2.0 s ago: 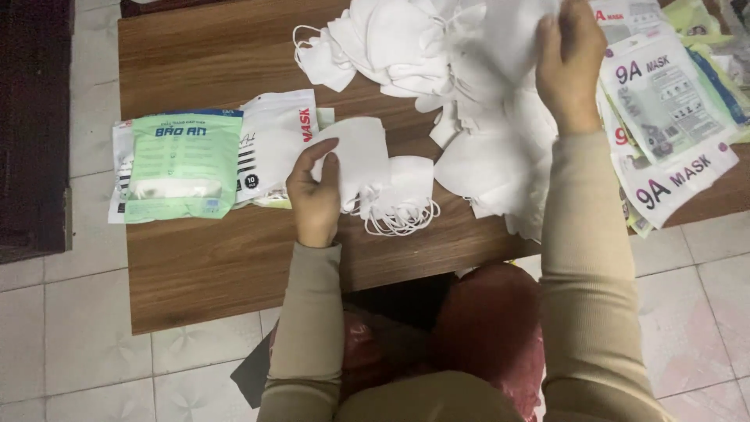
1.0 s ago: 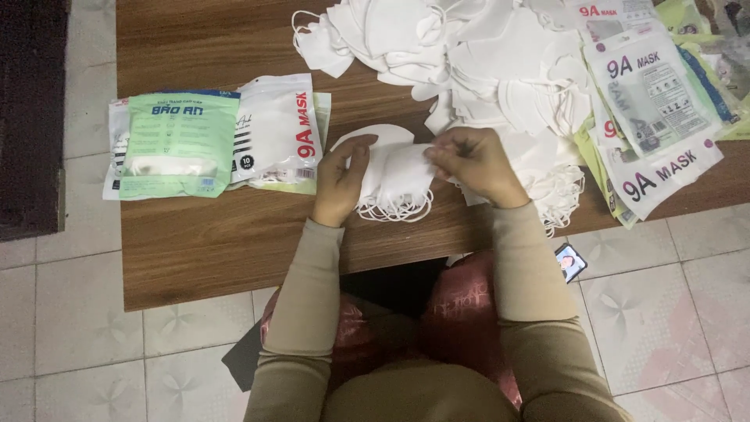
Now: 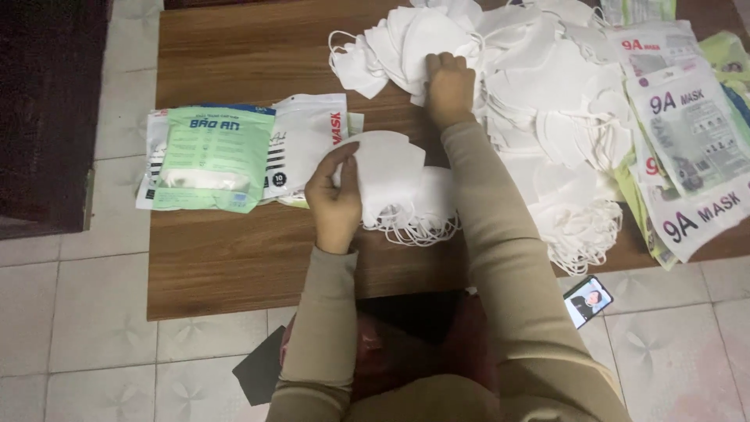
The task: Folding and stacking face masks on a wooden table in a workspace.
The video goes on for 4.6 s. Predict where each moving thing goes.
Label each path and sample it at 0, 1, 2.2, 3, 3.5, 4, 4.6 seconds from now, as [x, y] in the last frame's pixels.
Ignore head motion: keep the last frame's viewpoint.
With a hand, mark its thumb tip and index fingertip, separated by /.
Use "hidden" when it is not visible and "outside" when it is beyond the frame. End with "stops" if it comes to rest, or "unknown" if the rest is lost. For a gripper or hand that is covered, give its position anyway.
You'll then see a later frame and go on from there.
stack of white face masks: [382, 173] [380, 171] [426, 198] [423, 205] [430, 199] [426, 187] [443, 191]
few white face masks: hidden hidden [537, 127] [462, 183] [451, 184] [496, 171] [452, 183]
left hand: [351, 164]/[355, 147] [352, 162]/[356, 146] [397, 174]/[408, 164] [410, 170]/[413, 166] [406, 174]/[421, 166] [386, 166]/[401, 169] [417, 176]/[422, 175]
right hand: [432, 81]/[431, 61] [433, 72]/[425, 38] [528, 138]/[553, 96] [473, 161]/[482, 159] [463, 165]/[462, 169] [518, 145]/[507, 150] [462, 162]/[463, 168]

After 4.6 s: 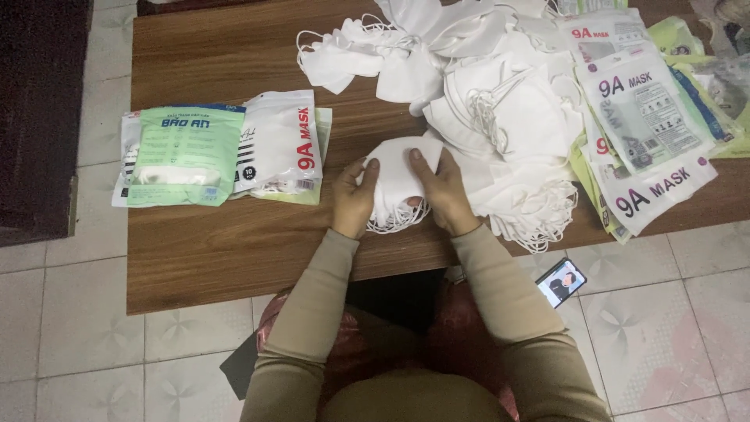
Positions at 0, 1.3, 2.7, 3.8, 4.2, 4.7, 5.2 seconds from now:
stack of white face masks: [398, 176] [391, 172] [387, 189] [401, 180] [394, 176] [347, 156] [343, 162]
white face mask: [533, 123] [530, 121] [418, 193] [405, 173] [396, 172] hidden hidden
left hand: [373, 162]/[379, 162] [360, 157]/[367, 153] [392, 174]/[397, 175] [361, 162]/[373, 165] [368, 163]/[366, 144] [321, 153]/[316, 134] [322, 156]/[300, 127]
right hand: [412, 146]/[417, 153] [552, 125]/[574, 104] [426, 164]/[422, 158] [437, 162]/[441, 154] [401, 175]/[415, 127] [411, 185]/[415, 155] [402, 198]/[413, 175]

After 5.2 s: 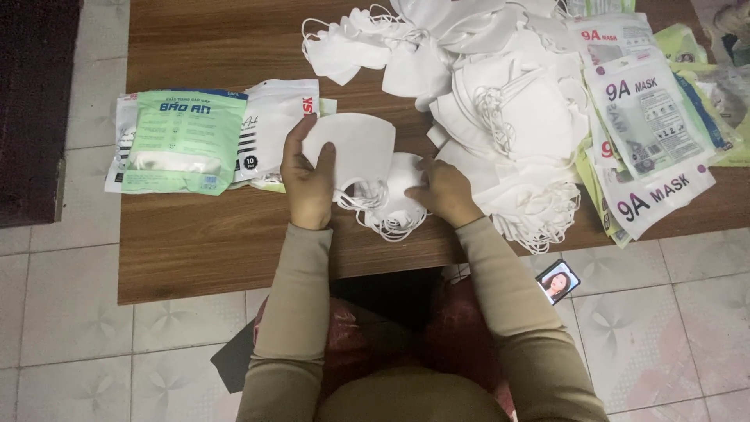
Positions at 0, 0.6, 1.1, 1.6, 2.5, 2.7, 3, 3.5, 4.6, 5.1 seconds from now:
stack of white face masks: [354, 152] [348, 153] [391, 176] [365, 156] [353, 152] [375, 164] [373, 163] [372, 162] [389, 184] [390, 183]
small bundle of white face masks: [401, 191] [390, 200] [395, 196] [400, 193] [420, 204] [420, 204] [420, 204] [404, 195] hidden hidden
left hand: [332, 146]/[312, 114] [322, 143]/[320, 121] [380, 159]/[372, 135] [338, 143]/[344, 131] [327, 136]/[326, 126] [350, 143]/[358, 159] [347, 146]/[347, 135] [346, 147]/[351, 135] [359, 151]/[373, 155] [372, 156]/[380, 156]
right hand: [408, 193]/[419, 170] [444, 152]/[452, 143] [410, 166]/[418, 158] [403, 202]/[411, 171] [448, 155]/[447, 148] [413, 168]/[413, 164] [409, 162]/[408, 156] [401, 187]/[408, 165] [436, 160]/[434, 152] [453, 155]/[450, 149]

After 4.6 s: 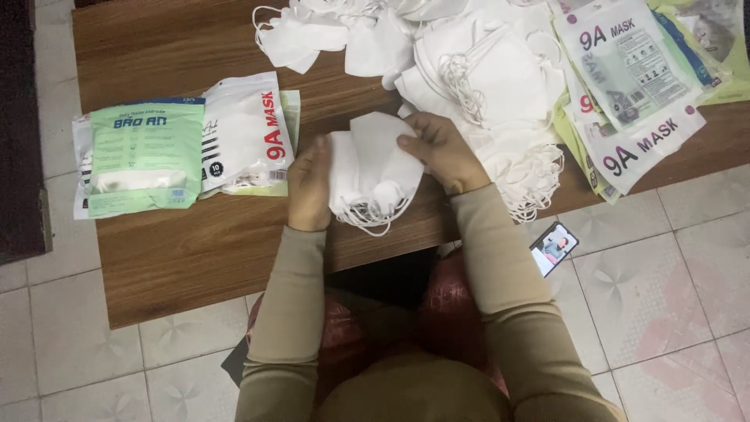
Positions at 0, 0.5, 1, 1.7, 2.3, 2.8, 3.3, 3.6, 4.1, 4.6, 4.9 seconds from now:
stack of white face masks: [355, 170] [356, 169] [325, 152] [313, 151] [351, 158] [295, 146] [298, 148] [308, 155] [350, 167] [362, 159] [345, 161]
small bundle of white face masks: hidden hidden [383, 173] [378, 167] [373, 172] [369, 176] [375, 152] [405, 104] [398, 125] [373, 151] [394, 117]
left hand: [318, 141]/[335, 142] [333, 144]/[342, 143] [286, 136]/[290, 132] [280, 136]/[252, 111] [301, 141]/[322, 143] [246, 136]/[254, 134] [250, 135]/[257, 134] [272, 138]/[274, 132] [336, 143]/[332, 136] [314, 137]/[339, 150] [314, 136]/[327, 137]
right hand: [399, 139]/[397, 130] [414, 131]/[411, 126] [390, 141]/[392, 127] [388, 144]/[393, 132] [372, 144]/[381, 136] [373, 173]/[383, 143] [392, 146]/[400, 124] [433, 108]/[439, 97] [424, 133]/[432, 121] [387, 149]/[393, 142] [417, 121]/[419, 113]

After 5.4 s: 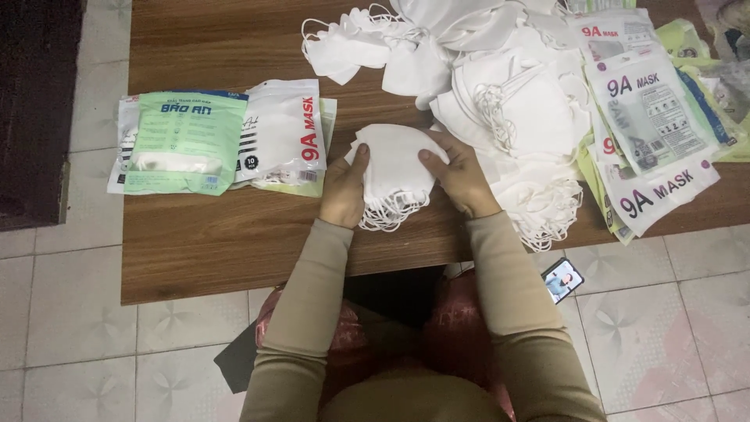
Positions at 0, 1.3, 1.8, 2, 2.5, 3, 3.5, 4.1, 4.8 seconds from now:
stack of white face masks: [396, 166] [338, 138] [333, 145] [345, 149] [383, 168] [370, 158] [361, 159] [383, 159] [365, 143]
small bundle of white face masks: [401, 164] [391, 175] [418, 143] [424, 144] [409, 158] [413, 146] [422, 138] [397, 162] [396, 167]
left hand: [363, 144]/[374, 152] [304, 133]/[281, 133] [311, 135]/[293, 124] [330, 140]/[303, 132] [366, 151]/[360, 142] [344, 146]/[340, 139] [346, 141]/[345, 141] [362, 144]/[350, 133] [342, 145]/[337, 129]
right hand: [421, 149]/[422, 132] [392, 184]/[403, 154] [446, 135]/[454, 118] [455, 134]/[464, 120] [427, 146]/[431, 135] [443, 140]/[449, 129] [456, 130]/[460, 123] [415, 138]/[444, 109] [424, 140]/[423, 124]

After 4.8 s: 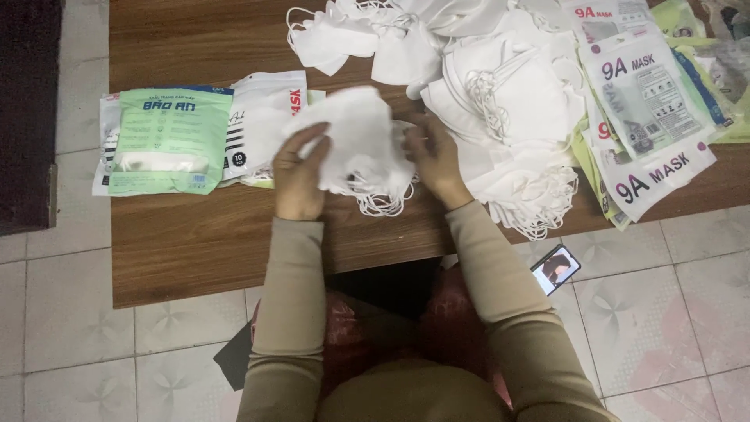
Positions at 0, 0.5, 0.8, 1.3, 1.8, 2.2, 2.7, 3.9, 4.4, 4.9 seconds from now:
stack of white face masks: [349, 138] [311, 130] [311, 132] [373, 159] [380, 161] [383, 160] [368, 157] [319, 135] [371, 159] [375, 162]
small bundle of white face masks: [384, 161] [385, 164] [399, 148] [394, 153] hidden hidden hidden hidden hidden hidden
left hand: [326, 141]/[320, 125] [279, 127]/[281, 122] [295, 127]/[294, 122] [343, 140]/[356, 141] [347, 142]/[359, 141] [345, 142]/[360, 142] [337, 135]/[352, 139] [283, 131]/[288, 127] [342, 141]/[348, 142] [347, 144]/[358, 149]
right hand: [411, 132]/[409, 116] [402, 160]/[408, 143] [430, 132]/[432, 125] [430, 135]/[436, 130] [421, 140]/[430, 130] [423, 138]/[426, 136] [459, 119]/[463, 116] [429, 137]/[434, 125] [422, 139]/[426, 128] [413, 143]/[420, 137]

